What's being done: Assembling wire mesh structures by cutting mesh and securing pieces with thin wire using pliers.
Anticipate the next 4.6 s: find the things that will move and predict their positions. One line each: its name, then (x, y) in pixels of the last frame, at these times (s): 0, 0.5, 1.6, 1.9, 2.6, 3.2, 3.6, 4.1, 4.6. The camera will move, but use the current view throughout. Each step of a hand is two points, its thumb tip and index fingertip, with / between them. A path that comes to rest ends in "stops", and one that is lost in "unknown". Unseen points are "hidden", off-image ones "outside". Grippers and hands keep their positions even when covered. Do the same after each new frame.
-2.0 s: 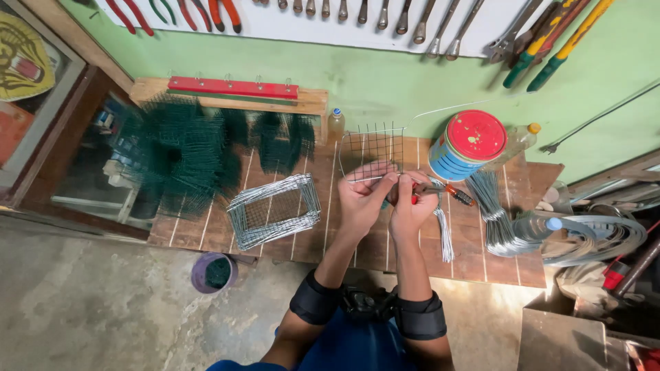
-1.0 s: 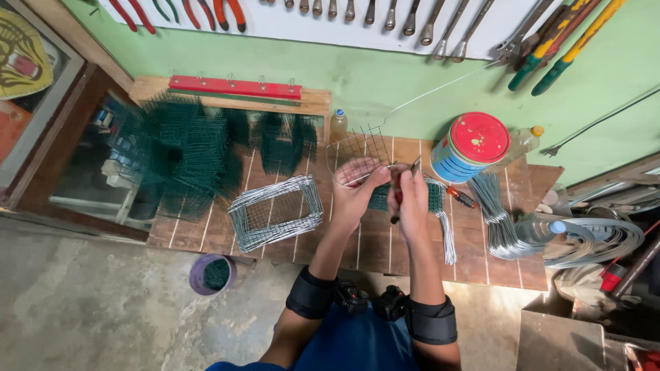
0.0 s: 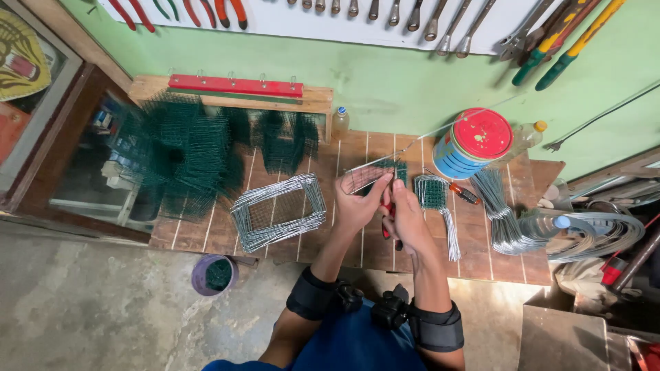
wire mesh panel with bent wire frame: (369, 173) (359, 157) (359, 160) (358, 157) (366, 158) (364, 164) (362, 161) (368, 155) (402, 139)
red-handled pliers: (390, 206) (415, 186) (397, 192) (397, 192) (427, 169) (421, 193) (405, 196) (420, 205) (447, 184)
left hand: (385, 177)/(386, 170) (382, 175)/(376, 159) (381, 175)/(378, 163) (380, 176)/(375, 157) (384, 184)/(383, 157) (388, 188)/(386, 169) (387, 181)/(381, 164) (387, 175)/(385, 157) (404, 168)/(364, 124)
right hand: (401, 181)/(389, 204) (403, 184)/(411, 170) (390, 182)/(390, 183) (394, 185)/(391, 193) (405, 191)/(416, 177) (402, 197)/(415, 191) (396, 186)/(397, 197) (402, 195)/(401, 194) (436, 170)/(429, 171)

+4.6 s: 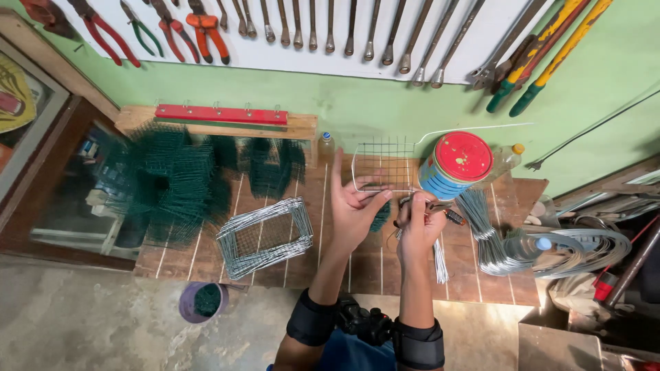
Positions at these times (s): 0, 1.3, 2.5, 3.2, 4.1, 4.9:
wire mesh panel with bent wire frame: (383, 166) (406, 166) (398, 168) (392, 185) (410, 186) (406, 180)
red-handled pliers: (429, 208) (454, 203) (415, 211) (408, 213) (431, 207) (425, 216)
left hand: (385, 194)/(346, 153) (411, 195)/(410, 172) (402, 193)/(400, 172) (397, 192)/(407, 183) (405, 208)/(411, 188) (411, 204)/(410, 184)
right hand: (418, 195)/(411, 195) (444, 187)/(436, 187) (413, 202)/(408, 215) (410, 198)/(408, 223) (415, 212)/(418, 201) (419, 210)/(420, 216)

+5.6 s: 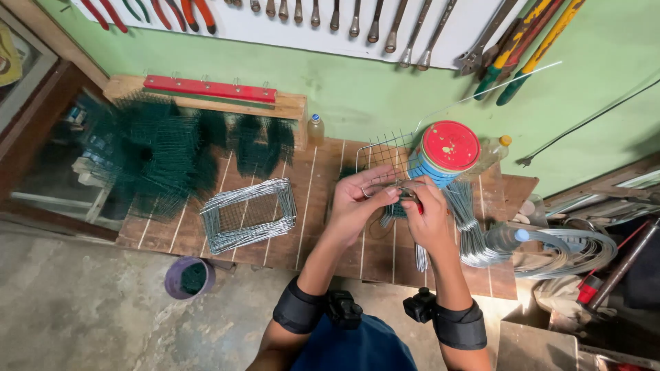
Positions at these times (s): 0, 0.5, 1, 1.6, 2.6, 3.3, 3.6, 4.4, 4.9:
wire mesh panel with bent wire frame: (386, 162) (387, 162) (398, 177) (403, 187) (391, 190) (389, 176) (384, 176) (383, 172) (355, 147)
red-handled pliers: (414, 199) (417, 197) (431, 204) (427, 203) (416, 200) (414, 203) (408, 211) (387, 208) (396, 189)
left hand: (393, 192)/(392, 167) (388, 192)/(390, 167) (393, 204)/(399, 175) (394, 208)/(402, 182) (388, 209)/(395, 182) (390, 203)/(390, 171) (389, 201)/(390, 177) (382, 188)/(384, 175) (361, 173)/(356, 153)
right hand: (401, 200)/(404, 189) (403, 199)/(407, 186) (416, 210)/(422, 195) (405, 217)/(409, 199) (404, 221)/(408, 204) (397, 207)/(407, 201) (393, 203)/(399, 202) (394, 197)/(385, 213) (377, 184)/(382, 174)

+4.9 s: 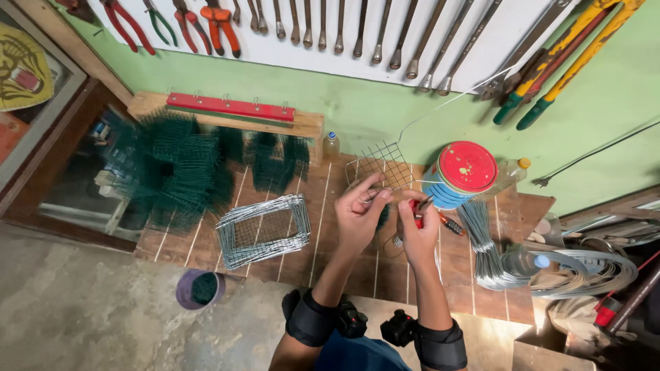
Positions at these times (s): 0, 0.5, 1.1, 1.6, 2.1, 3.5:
wire mesh panel with bent wire frame: (379, 169) (389, 178) (412, 201) (412, 205) (408, 212) (380, 178)
red-handled pliers: (419, 212) (424, 210) (456, 211) (454, 214) (449, 209) (420, 208)
left hand: (385, 195)/(380, 175) (393, 201)/(390, 183) (386, 199)/(382, 199) (387, 210)/(392, 186) (385, 199)/(390, 183) (370, 200)/(369, 176)
right hand: (399, 206)/(404, 196) (404, 198)/(402, 201) (438, 200)/(435, 205) (443, 204)/(433, 191) (429, 207)/(424, 189) (408, 199)/(403, 203)

